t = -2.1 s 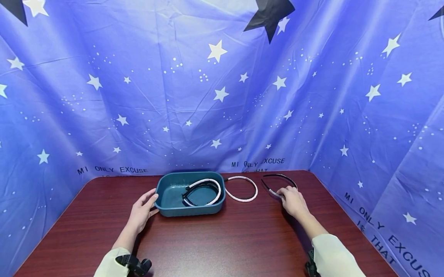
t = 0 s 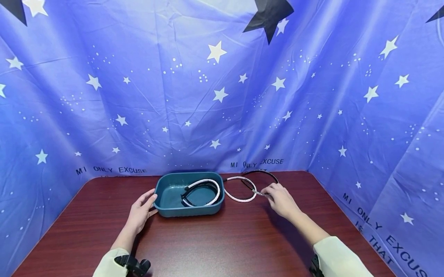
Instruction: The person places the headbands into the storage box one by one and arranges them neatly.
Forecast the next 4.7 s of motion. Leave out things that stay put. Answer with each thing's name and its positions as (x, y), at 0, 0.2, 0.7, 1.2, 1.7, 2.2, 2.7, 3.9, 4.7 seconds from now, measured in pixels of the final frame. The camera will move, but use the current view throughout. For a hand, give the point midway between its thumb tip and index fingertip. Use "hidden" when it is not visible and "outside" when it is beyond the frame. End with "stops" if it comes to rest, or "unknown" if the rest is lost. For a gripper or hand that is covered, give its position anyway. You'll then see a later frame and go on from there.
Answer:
black headband: (260, 183) (258, 183) (255, 183) (254, 183) (251, 182) (245, 181) (236, 181) (222, 183) (214, 183)
right hand: (268, 197) (266, 197) (264, 197) (263, 197) (260, 197) (253, 195) (244, 196) (229, 196) (221, 196)

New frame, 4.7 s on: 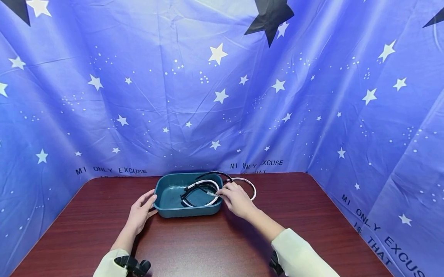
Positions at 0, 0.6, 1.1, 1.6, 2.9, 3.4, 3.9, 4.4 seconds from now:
black headband: (214, 184) (207, 186) (202, 188) hidden (200, 193) stops
right hand: (221, 197) (215, 199) (210, 202) unknown

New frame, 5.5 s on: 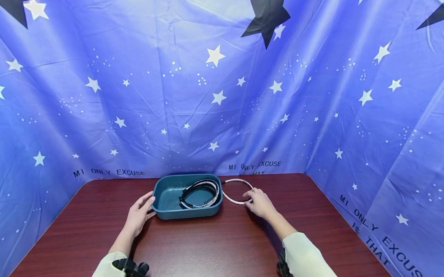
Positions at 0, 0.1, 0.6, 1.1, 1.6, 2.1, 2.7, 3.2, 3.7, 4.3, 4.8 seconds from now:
white headband: (238, 192) (238, 192) (238, 191) (238, 191) (239, 191) (241, 188) (245, 184) (246, 184) (244, 184) (244, 181) (241, 181)
right hand: (248, 202) (248, 202) (246, 203) (243, 204) (244, 202) (248, 197) (252, 192) (254, 190) stops

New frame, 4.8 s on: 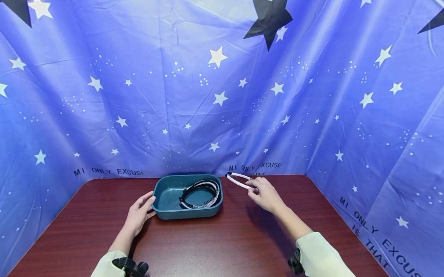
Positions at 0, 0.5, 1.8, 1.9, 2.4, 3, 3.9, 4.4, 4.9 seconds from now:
white headband: (242, 182) (241, 182) (232, 179) (231, 179) (226, 180) (218, 182) (208, 186) (204, 188) (202, 188)
right hand: (252, 189) (250, 188) (241, 188) (241, 188) (235, 189) (226, 191) (215, 196) (210, 198) (208, 200)

